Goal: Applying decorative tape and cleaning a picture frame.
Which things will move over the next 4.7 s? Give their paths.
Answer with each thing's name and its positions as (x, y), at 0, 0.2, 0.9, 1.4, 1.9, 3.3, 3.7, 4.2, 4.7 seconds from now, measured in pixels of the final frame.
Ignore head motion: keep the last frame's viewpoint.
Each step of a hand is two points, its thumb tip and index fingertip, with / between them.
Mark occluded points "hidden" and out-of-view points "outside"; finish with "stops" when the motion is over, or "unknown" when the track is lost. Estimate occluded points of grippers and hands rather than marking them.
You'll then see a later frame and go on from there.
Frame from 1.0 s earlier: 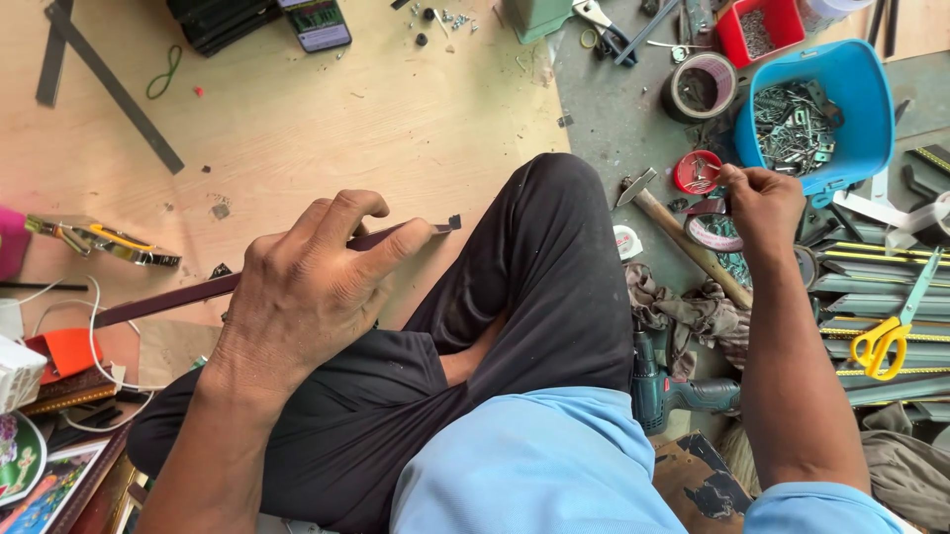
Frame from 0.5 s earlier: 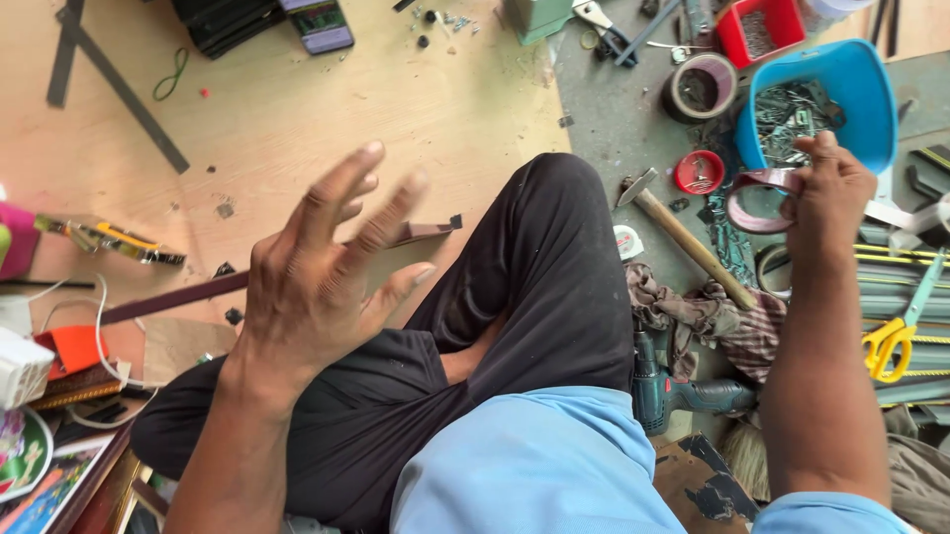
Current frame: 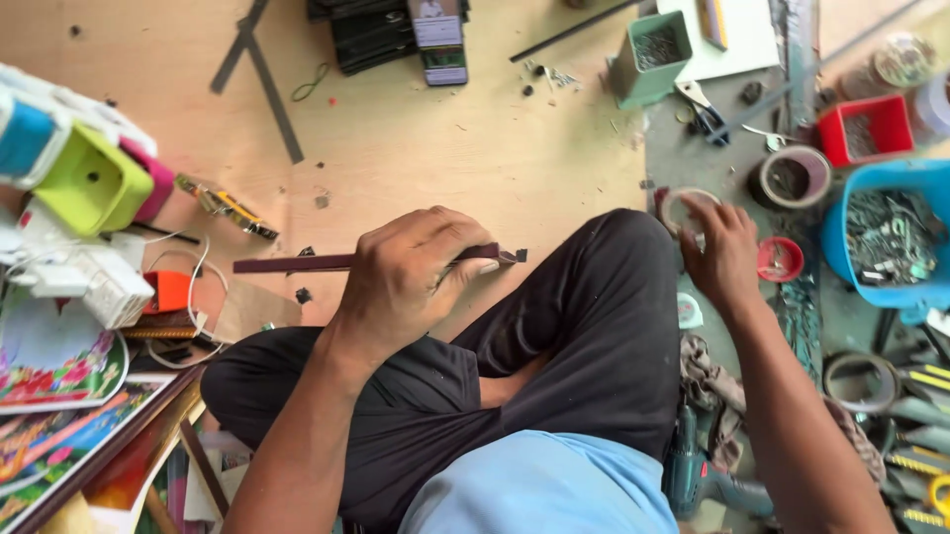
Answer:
maroon picture frame: (371, 263) (359, 256) (371, 263) (426, 262) (404, 242) (326, 246) (332, 217) (539, 378) (610, 349)
maroon tape roll: (689, 214) (707, 225) stops
brown checked cleaning rag: (720, 393) (720, 393) (741, 411) (801, 421) (857, 430) (496, 280) (540, 302) (712, 247) (700, 361)
left hand: (489, 263)/(482, 240) (483, 255)/(478, 230) (479, 250)/(465, 222) (432, 226)/(398, 201) (379, 205)/(341, 176) (150, 207)/(181, 200) (251, 208)/(213, 190) (443, 282)/(440, 236) (533, 306)/(540, 275)
right hand: (687, 227)/(699, 195) (710, 283)/(718, 261) (783, 438)/(776, 400) (846, 413)/(825, 400) (820, 357)/(775, 315) (515, 281)/(521, 258) (538, 326)/(534, 302) (461, 270)/(468, 202) (733, 249)/(742, 223)

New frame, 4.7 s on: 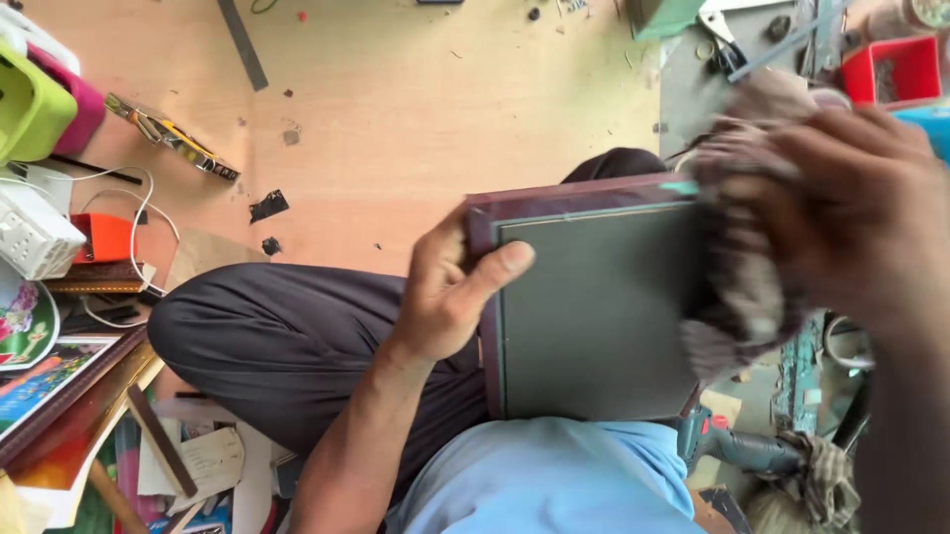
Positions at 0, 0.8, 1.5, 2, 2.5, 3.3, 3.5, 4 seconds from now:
maroon picture frame: (594, 304) (660, 303) (628, 353) (539, 291) (543, 308) stops
maroon tape roll: (689, 183) (689, 183) (689, 183) (689, 183) (689, 183) (694, 185) (766, 199) (880, 346)
brown checked cleaning rag: (750, 230) (557, 348) (819, 319) outside outside outside stops
left hand: (517, 250)/(524, 218) (522, 328)/(514, 296) (521, 298)/(521, 278) (415, 240)/(420, 237) (373, 239)/(363, 220) (372, 249)/(361, 230) (370, 249)/(355, 235) (377, 238)/(366, 221)
right hand: (727, 185)/(737, 157) (637, 246)/(635, 230) (843, 319)/(860, 308) unknown

